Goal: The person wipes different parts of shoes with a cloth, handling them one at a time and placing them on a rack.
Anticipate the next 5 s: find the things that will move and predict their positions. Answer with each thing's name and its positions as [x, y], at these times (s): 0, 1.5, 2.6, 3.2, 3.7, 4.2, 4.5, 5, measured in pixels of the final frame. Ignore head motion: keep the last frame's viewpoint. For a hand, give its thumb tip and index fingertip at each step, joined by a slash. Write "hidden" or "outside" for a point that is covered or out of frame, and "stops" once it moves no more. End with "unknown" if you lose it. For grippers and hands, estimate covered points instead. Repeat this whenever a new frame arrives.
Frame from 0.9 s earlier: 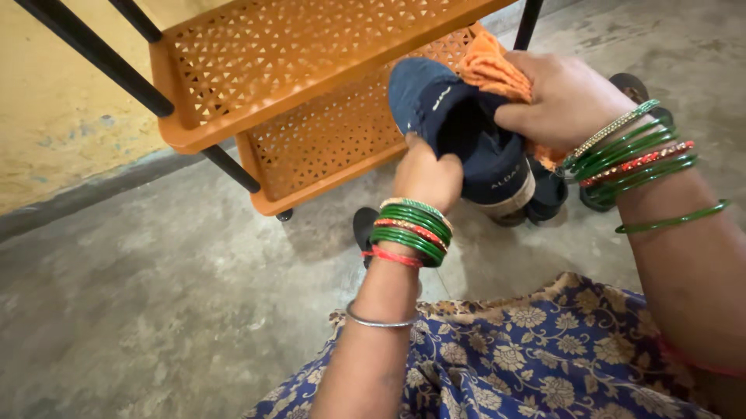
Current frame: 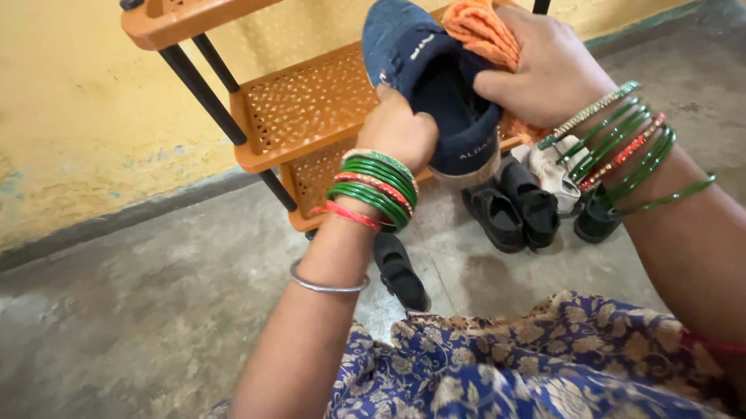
blue AIR sneaker: [434, 91] outside outside outside outside outside outside outside
orange cloth: [484, 35] outside outside outside outside outside outside outside
left hand: [417, 120]/[371, 86] outside outside outside outside outside outside outside
right hand: [484, 77]/[479, 28] outside outside outside outside outside outside outside

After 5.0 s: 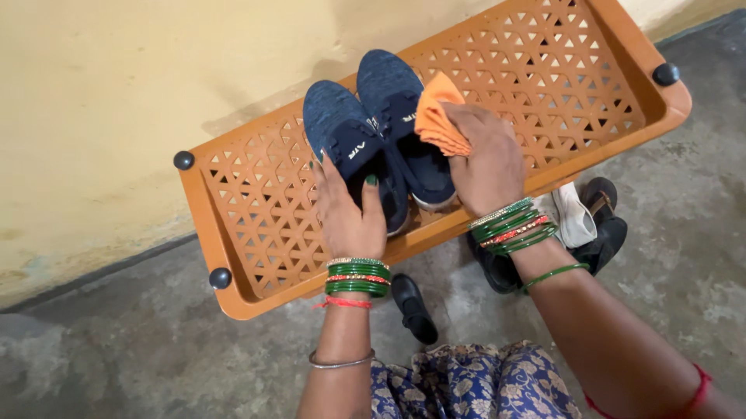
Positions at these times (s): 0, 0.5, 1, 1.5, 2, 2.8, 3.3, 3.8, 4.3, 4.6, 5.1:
blue AIR sneaker: [352, 151] [333, 194] stops
orange cloth: [441, 116] [426, 179] [468, 232] [510, 274] [500, 285] [523, 282] [523, 283] [521, 284] [506, 299] [467, 330] [388, 369]
black strap shoe: [513, 282] [513, 282] [513, 282] [513, 282] [513, 282] [513, 282] [513, 282] [510, 304] [488, 345] [447, 351] [369, 392]
left hand: [369, 183]/[321, 159] [407, 217]/[351, 178] [473, 271]/[429, 225] [515, 302]/[474, 262] [501, 306]/[470, 267] [517, 302]/[510, 262] [511, 300]/[503, 270] [514, 301]/[509, 278] [490, 315]/[481, 287] [429, 300]/[432, 275] [337, 342]/[368, 312]
right hand: [455, 151]/[445, 108] [460, 215]/[427, 169] [505, 263]/[470, 222] [539, 295]/[513, 264] [517, 296]/[498, 271] [528, 299]/[525, 279] [527, 298]/[522, 280] [529, 297]/[523, 281] [510, 307]/[510, 297] [470, 337]/[471, 328] [396, 382]/[390, 365]

